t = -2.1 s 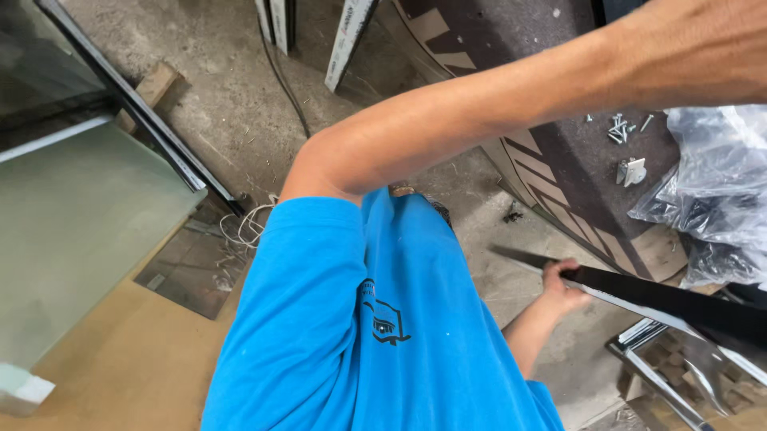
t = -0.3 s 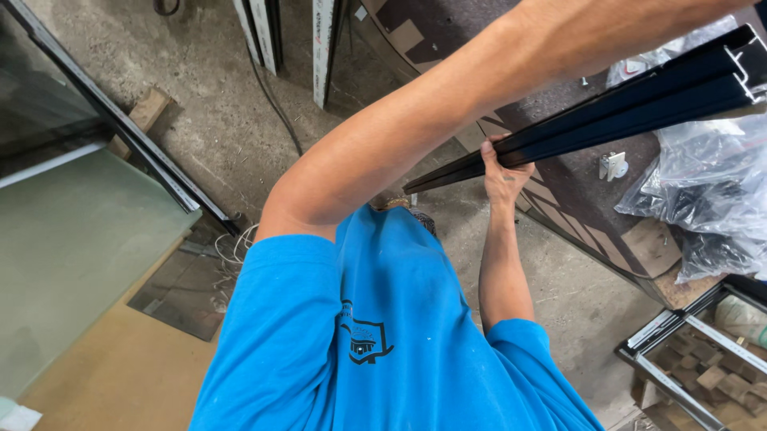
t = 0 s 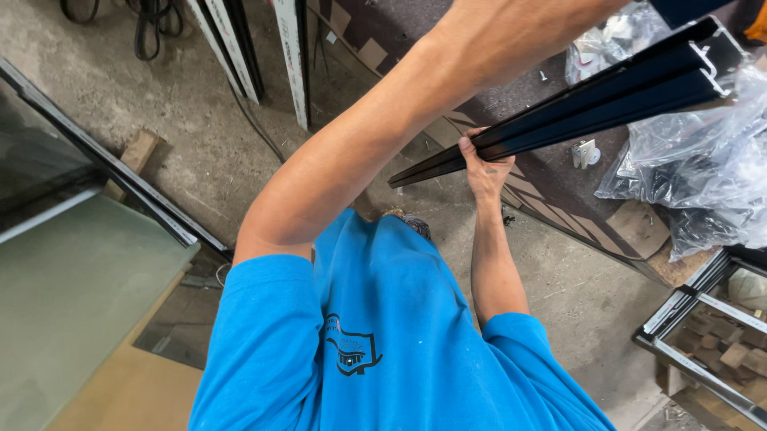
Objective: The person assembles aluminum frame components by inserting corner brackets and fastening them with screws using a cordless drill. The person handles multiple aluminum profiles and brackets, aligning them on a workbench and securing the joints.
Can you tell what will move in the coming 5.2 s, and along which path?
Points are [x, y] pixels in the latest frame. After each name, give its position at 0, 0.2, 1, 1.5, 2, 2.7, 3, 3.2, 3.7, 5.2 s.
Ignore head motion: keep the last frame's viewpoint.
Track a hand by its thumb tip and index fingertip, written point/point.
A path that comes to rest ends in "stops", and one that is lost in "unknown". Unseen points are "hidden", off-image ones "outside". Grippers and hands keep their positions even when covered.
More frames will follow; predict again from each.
black aluminum profile: [569, 116] [555, 105] [557, 132] [531, 108] [568, 126] outside stops
aluminum frame section with white label: hidden hidden outside outside [634, 20] [604, 44] [586, 79] [588, 55] outside [590, 1]
white roller in metal bracket: [585, 153] [585, 153] [585, 153] [585, 153] [585, 153] [608, 128] [567, 146] [595, 134] [696, 89] [686, 248]
right hand: [463, 139]/[475, 134] [454, 136]/[462, 133] [461, 136]/[471, 137] [455, 162]/[504, 118] [508, 173]/[542, 129] [601, 131]/[630, 121] [568, 155]/[587, 116] [544, 159]/[562, 128] [706, 112]/[724, 78] [719, 241]/outside

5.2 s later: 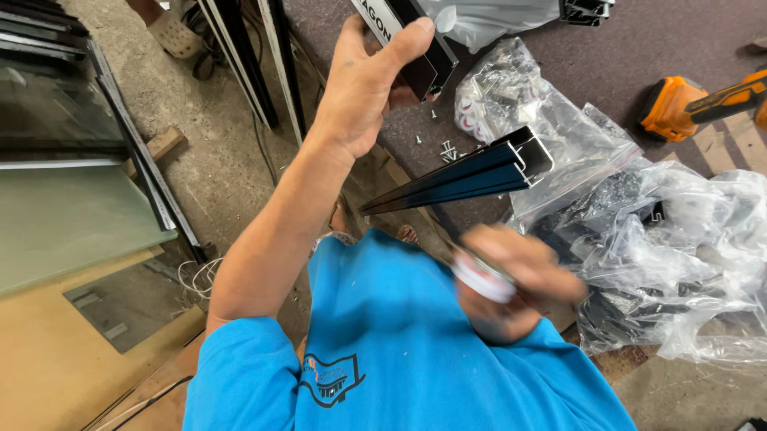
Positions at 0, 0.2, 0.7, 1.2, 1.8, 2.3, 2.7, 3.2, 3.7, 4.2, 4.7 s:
black aluminum profile: [461, 182] [461, 182] [461, 182] [461, 182] [461, 182] [461, 182] [461, 182] [461, 182] [461, 182] [431, 165] [366, 102]
aluminum frame section with white label: [389, 24] [382, 21] outside outside outside outside outside outside outside outside outside
white roller in metal bracket: [483, 275] [429, 130] [425, 84] [416, 62] [413, 56] [390, 60] [394, 49] [371, 30] [370, 34] [356, 25] outside
left hand: [414, 30]/[401, 11] [395, 23]/outside [390, 9]/outside [398, 2]/outside outside [365, 12]/outside [374, 10]/outside [360, 1]/[373, 7] [363, 9]/[375, 8] [380, 24]/[383, 10] outside
right hand: [499, 266]/[536, 264] [427, 157]/[462, 140] [421, 112]/[453, 101] [415, 90]/[441, 75] [414, 78]/[432, 60] [388, 90]/[402, 65] [394, 79]/[418, 74] [390, 83]/[402, 72] [387, 160]/[433, 118] [428, 155]/[457, 123] [348, 100]/[372, 80]

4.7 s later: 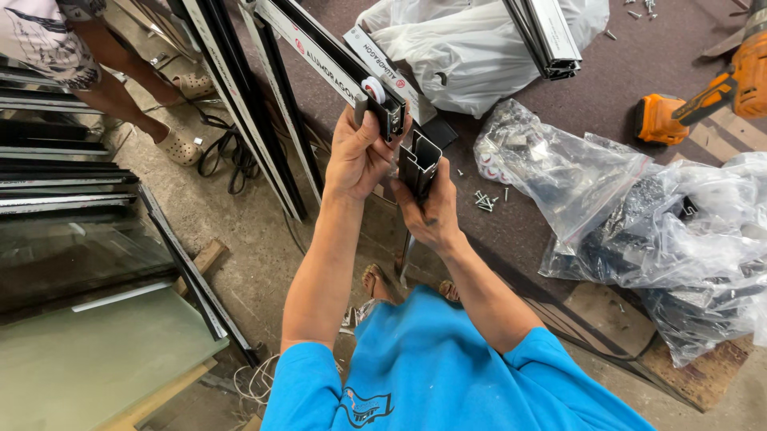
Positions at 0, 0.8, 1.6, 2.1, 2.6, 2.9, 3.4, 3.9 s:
black aluminum profile: [416, 180] [433, 194] [496, 214] stops
aluminum frame section with white label: [321, 57] [351, 67] [451, 113] [507, 161] stops
white roller in metal bracket: [376, 93] [417, 113] [512, 150] [521, 154] stops
black plastic corner bracket: hidden hidden hidden hidden hidden [765, 284] outside outside
left hand: [369, 114]/[382, 93] [413, 146]/[425, 114] [469, 182]/[460, 153] [384, 325]/[374, 324] [386, 404]/[386, 405] [363, 341]/[353, 337] [406, 305]/[397, 297] [381, 251]/[377, 247]
right hand: [397, 182]/[415, 162] [420, 193]/[441, 165] [477, 252]/[527, 206] [487, 292]/[485, 277] outside [757, 281]/outside outside outside

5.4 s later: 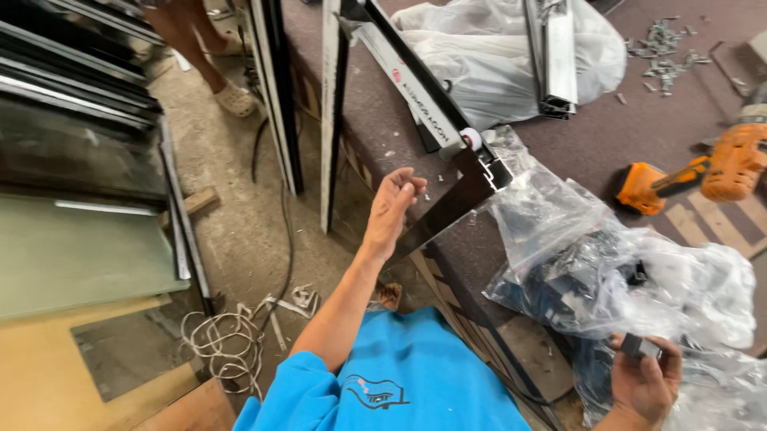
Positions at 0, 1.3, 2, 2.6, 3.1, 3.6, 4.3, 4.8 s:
aluminum frame section with white label: [413, 86] [412, 67] [416, 87] [408, 70] [417, 89] stops
black plastic corner bracket: [640, 348] [631, 270] [511, 171] [492, 165] stops
orange cordless drill: [707, 170] [707, 170] [707, 170] [707, 170] [707, 170] [707, 170] [679, 184] [707, 255]
left hand: [411, 188]/[414, 172] [472, 159]/[474, 132] [465, 166]/[468, 134] [460, 155]/[466, 126] [454, 165]/[456, 136] [405, 211]/[404, 204] [450, 189]/[447, 178] [371, 187]/[371, 178]
right hand: [659, 365]/[659, 353] [638, 275]/[659, 265] [508, 172]/[525, 150] [497, 165]/[501, 153] [545, 214]/[551, 202] [675, 221]/[762, 210] [686, 138]/[717, 121] [764, 231]/outside

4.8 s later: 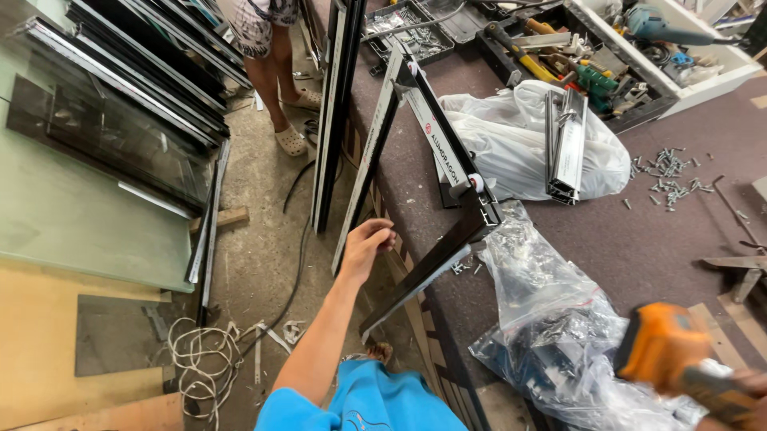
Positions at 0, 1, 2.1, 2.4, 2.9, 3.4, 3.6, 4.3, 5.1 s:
black aluminum profile: [434, 263] [434, 263] [434, 263] [434, 263] [434, 263] [456, 262] [451, 261] [441, 266] [434, 264]
aluminum frame section with white label: [440, 134] [440, 134] [440, 134] [447, 161] [442, 161] [439, 159] [434, 155] [427, 163] [423, 143]
white roller in metal bracket: [476, 183] [476, 183] [476, 183] [479, 195] [471, 193] [468, 195] [464, 194] [453, 200] [449, 196]
black plastic corner bracket: [491, 213] [491, 213] [491, 213] [491, 213] [491, 213] [486, 224] [481, 223] [467, 228] [460, 225]
orange cordless drill: [695, 365] [521, 408] [539, 392] [538, 382] [530, 379] [529, 370] [514, 373] [499, 378] [491, 366]
small silver screw: hidden [437, 257] [475, 246] [474, 246] [473, 248] [468, 251] [464, 250] [451, 258] hidden
left hand: [390, 229]/[392, 222] [434, 260]/[441, 255] [426, 191]/[416, 183] [470, 176]/[458, 171] [457, 174]/[440, 171] [451, 177]/[443, 174] [448, 177]/[438, 173] [439, 181]/[435, 178] [440, 177]/[440, 175]
right hand: [756, 358]/outside [484, 412]/[506, 403] [498, 394]/[518, 386] [495, 386]/[515, 379] [495, 389]/[524, 379] [531, 384]/[522, 372] [492, 382]/[511, 365] [484, 390]/[509, 367] [479, 373]/[495, 351]

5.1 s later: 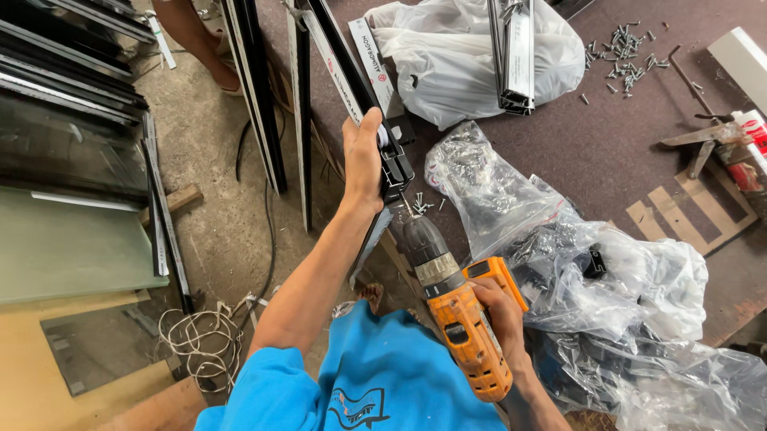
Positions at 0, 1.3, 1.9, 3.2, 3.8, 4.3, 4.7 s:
black aluminum profile: [383, 215] [382, 215] [386, 213] [393, 207] [389, 208] [387, 209] [397, 208]
white roller in metal bracket: [383, 135] [384, 136] [383, 134] [396, 129] [391, 133] [391, 131] [397, 120]
black plastic corner bracket: [399, 169] [399, 170] [399, 165] [412, 160] [407, 165] [406, 161] [421, 150]
orange cordless drill: [458, 311] [456, 311] [461, 305] [466, 300] [465, 302] [478, 322] [672, 261]
left hand: [374, 111]/[377, 109] [372, 111]/[375, 109] [371, 110]/[373, 104] [384, 104]/[385, 106] [377, 111]/[377, 107] [381, 101]/[384, 108] [369, 133]/[379, 121]
right hand: [454, 308]/[466, 285] [456, 308]/[472, 288] [459, 308]/[472, 284] [474, 295]/[482, 275] [466, 300]/[481, 272] [474, 323]/[492, 295] [632, 260]/[660, 245]

